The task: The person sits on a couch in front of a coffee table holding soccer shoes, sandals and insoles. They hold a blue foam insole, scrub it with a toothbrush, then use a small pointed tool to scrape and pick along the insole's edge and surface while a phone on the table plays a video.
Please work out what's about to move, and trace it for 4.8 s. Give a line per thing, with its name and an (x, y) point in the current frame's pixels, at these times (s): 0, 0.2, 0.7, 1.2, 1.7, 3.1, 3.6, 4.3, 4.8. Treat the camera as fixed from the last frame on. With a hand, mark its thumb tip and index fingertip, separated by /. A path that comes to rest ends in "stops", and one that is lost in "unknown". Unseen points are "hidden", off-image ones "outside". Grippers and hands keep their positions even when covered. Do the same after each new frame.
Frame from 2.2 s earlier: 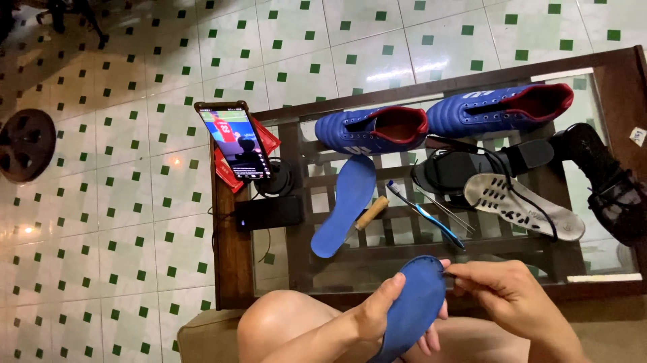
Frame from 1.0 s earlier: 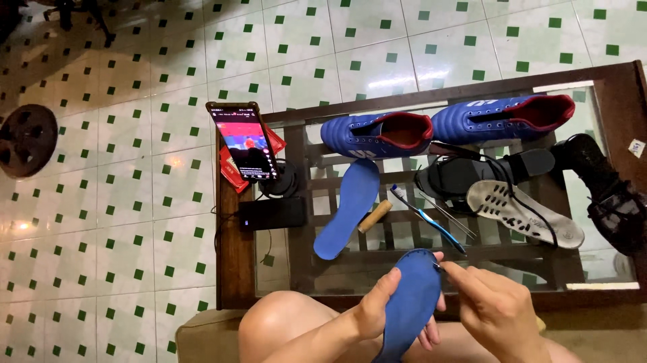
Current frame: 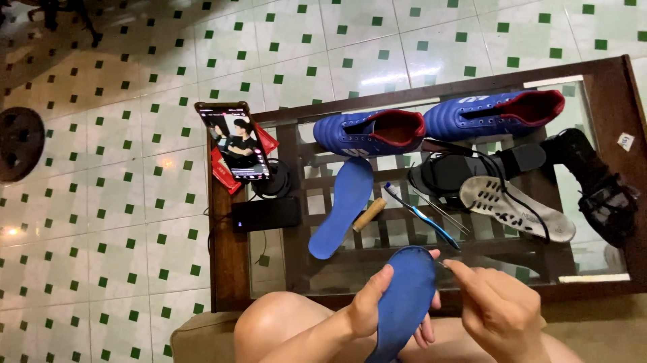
small pointed tool with wooden handle: (442, 264) (437, 265) (436, 267) (433, 266) (436, 262) (433, 265) (432, 265) (428, 267) (430, 261)
right hand: (471, 287)/(450, 261) (465, 284)/(446, 261) (462, 291)/(442, 262) (456, 285)/(437, 261) (461, 282)/(442, 257) (457, 286)/(438, 260) (457, 289)/(438, 260) (454, 289)/(434, 264) (458, 282)/(438, 257)

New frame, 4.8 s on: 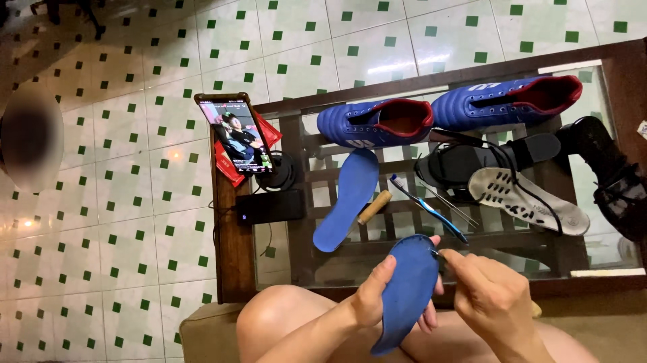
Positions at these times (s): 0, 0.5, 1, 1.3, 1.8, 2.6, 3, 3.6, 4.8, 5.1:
right hand: (467, 277)/(446, 252) (458, 282)/(438, 261) (460, 277)/(440, 253) (462, 273)/(443, 248) (460, 271)/(442, 250) (457, 276)/(440, 254) (454, 275)/(441, 252) (458, 273)/(442, 250) (452, 280)/(434, 258) (454, 285)/(436, 263)

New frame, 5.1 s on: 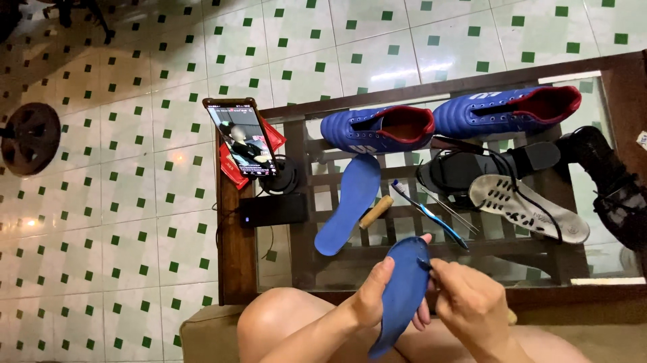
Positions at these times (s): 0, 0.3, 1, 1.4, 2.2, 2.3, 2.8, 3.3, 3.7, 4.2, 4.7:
blue foam insole: (404, 290) (404, 291) (410, 282) (412, 264) (394, 248) (395, 248) (406, 266) (414, 288) (417, 292) stops
small pointed tool with wooden handle: (425, 265) (426, 265) (433, 246) (438, 224) (413, 203) (414, 209) (430, 234) (439, 255) (442, 258) (441, 263) (443, 263)
left hand: (388, 257)/(425, 238) (389, 260)/(427, 238) (393, 248)/(427, 223) (387, 210)/(436, 203) (377, 204)/(411, 192) (370, 200)/(414, 192) (392, 228)/(430, 213) (399, 252)/(441, 230) (401, 260)/(444, 237) (402, 264)/(445, 240) (407, 270)/(444, 245)
right hand: (448, 285)/(431, 264) (445, 281)/(433, 264) (450, 264)/(435, 247) (448, 235)/(435, 228) (424, 216)/(412, 210) (425, 220)/(416, 213) (447, 253)/(432, 231) (457, 267)/(441, 252) (460, 276)/(444, 255) (460, 278)/(444, 261) (464, 282)/(445, 258)

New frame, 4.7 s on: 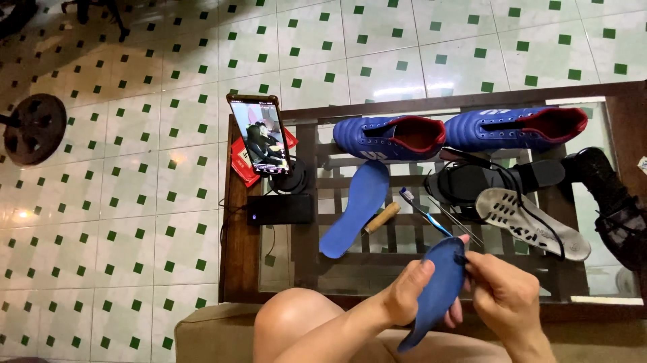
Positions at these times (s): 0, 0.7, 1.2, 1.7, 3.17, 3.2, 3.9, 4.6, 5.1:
left hand: (430, 261)/(464, 241) (427, 260)/(463, 239) (427, 262)/(464, 240) (425, 257)/(465, 259) (431, 263)/(459, 271) (430, 264)/(457, 275) (431, 266)/(457, 272) (432, 266)/(457, 272) (433, 266)/(460, 263)

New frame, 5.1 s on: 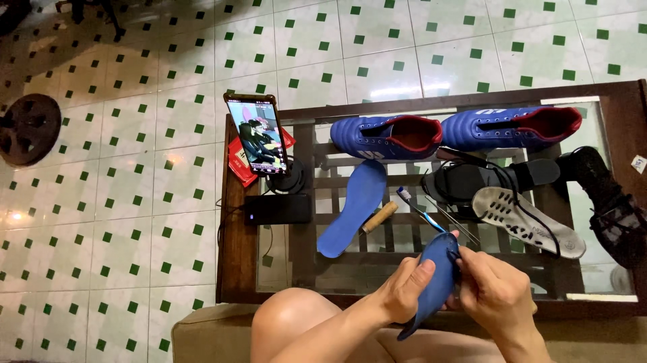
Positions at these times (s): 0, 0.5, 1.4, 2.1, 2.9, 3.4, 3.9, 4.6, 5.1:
blue foam insole: (438, 281) (437, 281) (447, 264) (447, 254) (443, 257) (442, 264) stops
left hand: (430, 265)/(456, 262) (428, 261)/(453, 271) (424, 249)/(443, 239) (295, 170)/(256, 158) (416, 226)/(416, 191) (429, 247)/(434, 238) (332, 188)/(310, 163) (359, 202)/(358, 188) (313, 183)/(305, 162)
right hand: (470, 272)/(459, 250) (470, 266)/(460, 251) (479, 259)/(473, 260) (479, 250)/(477, 251) (476, 249)/(473, 248) (468, 254)/(464, 248) stops

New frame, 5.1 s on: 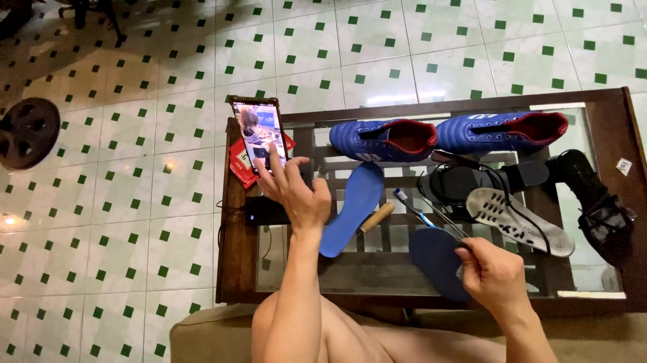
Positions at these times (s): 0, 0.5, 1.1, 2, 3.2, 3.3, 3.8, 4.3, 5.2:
blue foam insole: (438, 261) (438, 260) (443, 271) (447, 278) stops
left hand: (316, 184)/(308, 164) (410, 230)/(407, 199) (426, 252)/(434, 243) (430, 258)/(445, 262) (430, 255)/(436, 266) stops
right hand: (465, 250)/(462, 245) (465, 249)/(461, 242) (469, 259)/(474, 249) (475, 274)/(464, 254) (470, 274)/(463, 257) (466, 276)/(462, 258) (463, 278)/(459, 263) (464, 276)/(458, 259) (463, 279)/(457, 266)

